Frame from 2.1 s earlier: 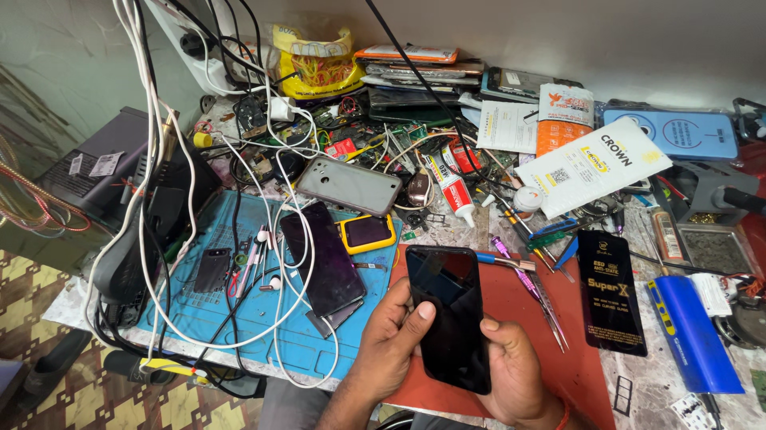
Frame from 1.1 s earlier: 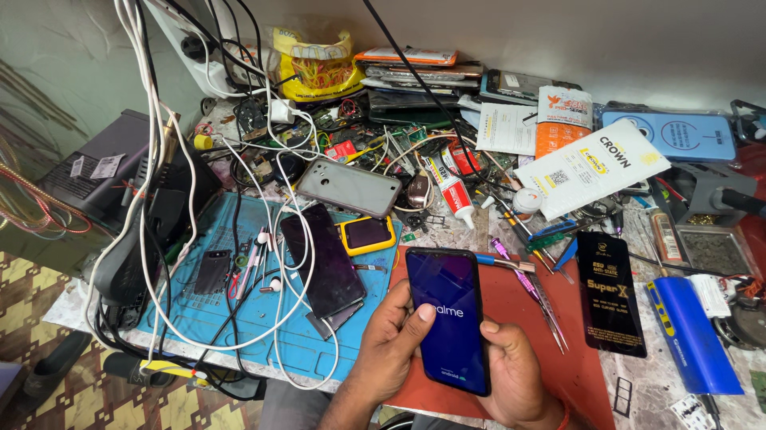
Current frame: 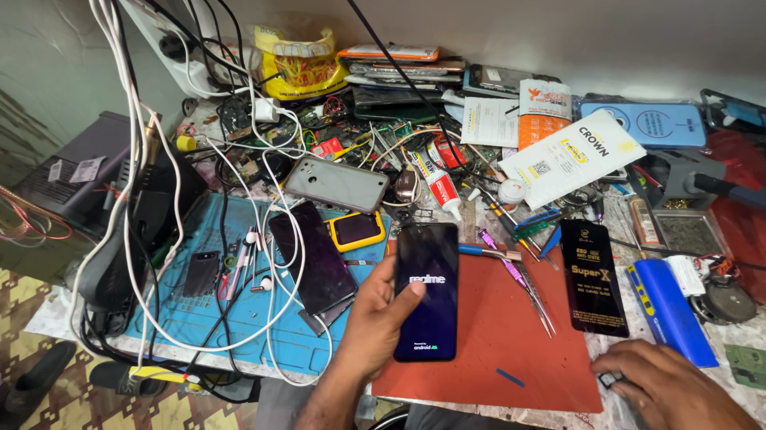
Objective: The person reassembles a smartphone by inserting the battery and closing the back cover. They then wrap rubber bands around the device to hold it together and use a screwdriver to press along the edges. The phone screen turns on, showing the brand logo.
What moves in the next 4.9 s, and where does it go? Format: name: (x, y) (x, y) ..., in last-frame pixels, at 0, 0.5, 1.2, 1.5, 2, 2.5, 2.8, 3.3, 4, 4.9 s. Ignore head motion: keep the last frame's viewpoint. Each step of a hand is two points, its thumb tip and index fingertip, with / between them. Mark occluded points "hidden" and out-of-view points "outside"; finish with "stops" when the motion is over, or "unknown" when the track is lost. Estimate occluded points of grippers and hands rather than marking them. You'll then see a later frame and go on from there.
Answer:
realme smartphone: (427, 291) (483, 298) (484, 298) (485, 300) (486, 302) (486, 304) (487, 303) (486, 305) (484, 305) (480, 307)
black SIM tray: (610, 379) (576, 347) (507, 282) (504, 286) (504, 287) (553, 246) (528, 265) (512, 266) (510, 294) hidden
left hand: (425, 284)/(427, 252) (459, 317)/(463, 300) (471, 314)/(464, 303) (470, 313)/(464, 303) (474, 311)/(470, 298) (467, 319)/(465, 306) (468, 319)/(476, 301) stops
right hand: (614, 394)/(601, 369) (600, 371)/(596, 341) (513, 286)/(512, 274) (515, 291)/(515, 280) (514, 288)/(519, 282) (577, 244)/(562, 229) (541, 277)/(518, 251) (537, 287)/(519, 275) (526, 301)/(520, 288) (508, 312)/(506, 299)

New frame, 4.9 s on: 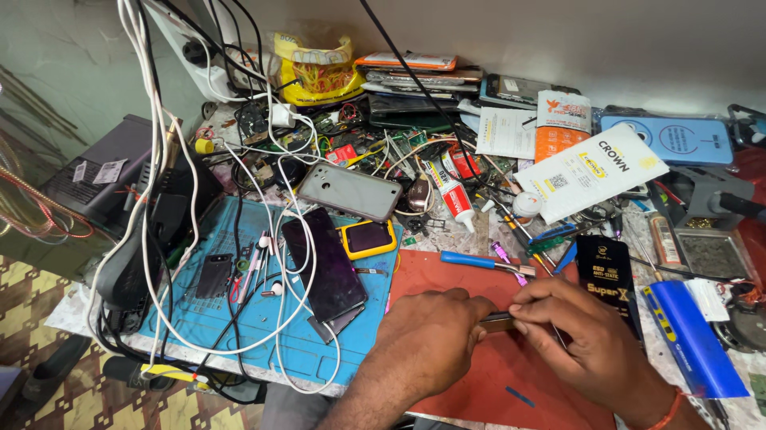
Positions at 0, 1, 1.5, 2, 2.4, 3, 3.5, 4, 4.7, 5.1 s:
realme smartphone: (492, 321) hidden hidden hidden hidden (492, 327) (439, 296) (445, 313) (443, 337) (458, 341)
yellow rubber band: hidden hidden hidden hidden hidden hidden hidden hidden (570, 317) (548, 322)
left hand: (483, 335)/(486, 318) (320, 96)/(324, 86) (328, 98)/(320, 95) (318, 63)/(324, 56) (451, 269)/(467, 259) (488, 357)/(504, 282) (435, 279)/(443, 259) (429, 282)/(437, 254) (426, 336)/(449, 303) (460, 336)/(471, 297)
right hand: (520, 327)/(519, 314) (502, 346)/(502, 326) unknown

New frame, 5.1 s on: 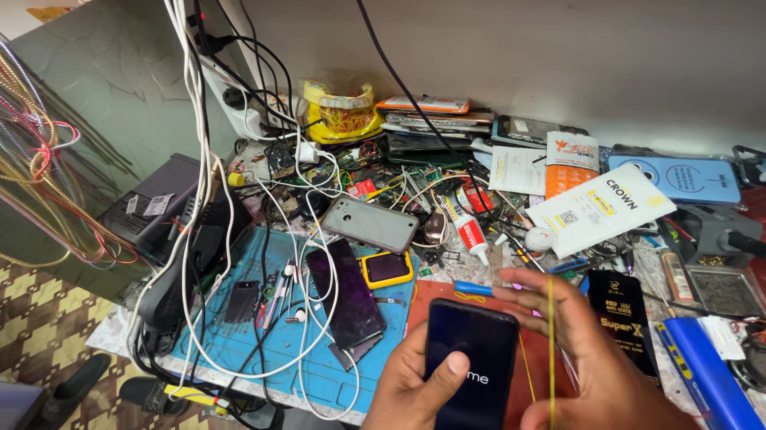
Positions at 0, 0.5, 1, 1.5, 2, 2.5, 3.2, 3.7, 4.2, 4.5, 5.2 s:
realme smartphone: (469, 364) (442, 341) (466, 347) (479, 347) (479, 346) (501, 347) (420, 319) (457, 324) (454, 341) (493, 347) (486, 326)
yellow rubber band: (551, 346) (483, 336) (468, 336) (472, 339) (435, 316) (429, 364) (435, 370) (466, 376) (455, 404) (471, 396) (480, 374)
yellow rubber band: hidden hidden hidden hidden hidden hidden (495, 329) (493, 331) (531, 346) (540, 341) (546, 333)
left hand: (471, 358)/(481, 324) (445, 338)/(451, 314) (462, 352)/(464, 327) (479, 361)/(480, 332) (435, 336)/(423, 303) (460, 374)/(465, 349) (419, 332)/(414, 299) (453, 333)/(454, 300) (442, 348)/(462, 314) (480, 373)/(486, 335) (475, 350)/(479, 322)
right hand: (531, 422)/(513, 275) (575, 380)/(573, 375) (561, 324)/(518, 249) (495, 348)/(485, 320) (515, 370)/(516, 352) (530, 349)/(532, 314) (501, 337)/(507, 331) (499, 333)/(499, 323) (599, 300)/(584, 316) (580, 302)/(526, 275) (637, 330)/(566, 250)

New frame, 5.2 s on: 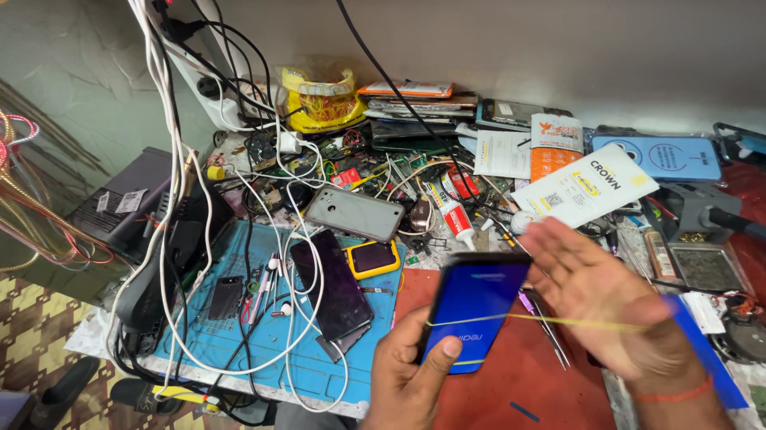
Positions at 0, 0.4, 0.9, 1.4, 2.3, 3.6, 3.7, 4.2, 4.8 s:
realme smartphone: (472, 314) (447, 316) (510, 318) (467, 314) (479, 311) (419, 305) (420, 307) (446, 341) (429, 360)
yellow rubber band: (467, 363) (447, 373) (452, 372) (457, 371) (485, 374) (438, 352) (440, 354) (455, 402) (457, 412)
yellow rubber band: (533, 319) (475, 331) (542, 315) (467, 303) (477, 309) (421, 299) (424, 300) (451, 334) (429, 408)
yellow rubber band: (485, 315) (485, 315) (485, 315) (485, 315) (485, 315) (485, 315) (485, 315) (513, 340) (549, 371)
left hand: (461, 340)/(465, 310) (445, 332)/(453, 305) (468, 348)/(479, 311) (459, 326)/(441, 282) (468, 326)/(433, 289) (405, 292)/(407, 271) (407, 295)/(410, 273) (429, 317)/(441, 285) (409, 373)/(446, 342)
right hand: (624, 313)/(552, 233) (551, 429)/(522, 389) (530, 351)/(486, 273) (546, 264)/(538, 245) (521, 320)/(524, 300) (528, 323)/(524, 310) (509, 329)/(506, 317) (478, 314)/(480, 306) (599, 344)/(559, 312)

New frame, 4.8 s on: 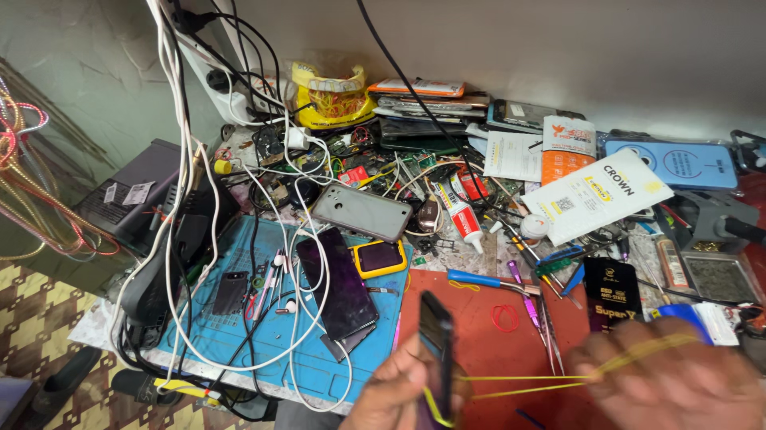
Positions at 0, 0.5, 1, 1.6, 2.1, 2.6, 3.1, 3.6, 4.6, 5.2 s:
realme smartphone: (437, 361) (490, 375) (441, 334) (505, 326) (424, 323) (462, 348) (440, 352) (484, 364) (432, 330) (377, 252)
yellow rubber band: (465, 414) (468, 424) (460, 382) (452, 374) (446, 369) (469, 403) (449, 419) (450, 412) (451, 396) (428, 275)
yellow rubber band: (436, 408) (494, 389) (454, 339) (438, 321) (427, 308) (468, 337) (442, 343) (495, 386) (450, 324) (355, 238)
yellow rubber band: (563, 376) (515, 348) (536, 317) (485, 328) (396, 275) (450, 291) (429, 292) (476, 322) (410, 287) (304, 220)
red rubber band: (505, 318) hidden hidden hidden hidden (490, 301) (485, 334) (557, 341) (448, 339) (386, 251)
left hand: (417, 373)/(454, 343) (493, 366)/(499, 342) (427, 320)/(433, 289) (472, 344)/(473, 311) (406, 295)/(411, 278) (450, 313)/(459, 289) (426, 315)/(441, 296) (465, 345)/(481, 309) (419, 311)/(409, 275) (315, 238)/(320, 203)
right hand: (611, 351)/(570, 317) (505, 429)/(493, 297) (678, 317)/(658, 304) (492, 345)/(485, 303) (499, 327)/(505, 321) (489, 297)/(478, 303) (515, 314)/(507, 333) (610, 307)/(578, 248) outside/(463, 405) (618, 369)/(604, 391)

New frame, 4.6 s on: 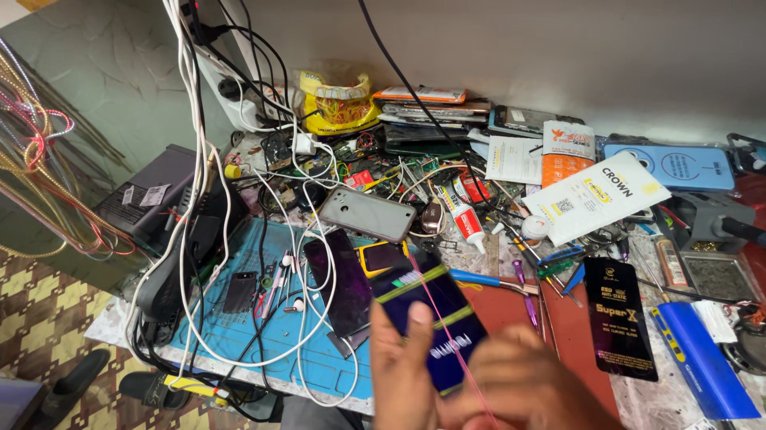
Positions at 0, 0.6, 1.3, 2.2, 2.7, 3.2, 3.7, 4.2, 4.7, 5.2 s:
realme smartphone: (433, 325) (380, 249) (399, 258) (468, 296) (405, 309) (430, 358) (472, 361) (450, 345) (462, 368) (445, 357)
yellow rubber band: (452, 388) (430, 271) (459, 284) (476, 241) (381, 266) (428, 316) (464, 320) (430, 292) (458, 333) (430, 311)
yellow rubber band: (451, 319) (360, 235) (387, 246) (463, 304) (417, 312) (439, 405) (497, 408) (474, 355) (489, 399) (465, 365)
yellow rubber band: (412, 284) (312, 218) (331, 235) (452, 352) (427, 354) (440, 370) (456, 389) (475, 411) (468, 416) (461, 421)
red rubber band: (449, 334) (389, 249) (402, 242) (449, 285) (387, 316) (409, 352) (445, 353) (426, 346) (436, 356) (425, 357)
red rubber band: hidden hidden hidden hidden hidden (487, 380) (559, 358) (502, 364) (482, 354) (459, 352)
left hand: (421, 307)/(411, 273) (322, 236)/(326, 203) (343, 254)/(340, 225) (434, 307)/(445, 275) (410, 306)/(402, 281) (419, 368)/(441, 329) (469, 378)/(471, 319) (457, 346)/(444, 300) (476, 386)/(464, 328) (451, 352)/(437, 306)
right hand: outside/(464, 398) (612, 358)/(599, 379) (503, 271)/(492, 267) (505, 238)/(483, 240) (468, 315)/(472, 312) (509, 354)/(494, 376) (573, 350)/(545, 287) outside/(482, 309) (469, 382)/(453, 303) (477, 323)/(472, 281)

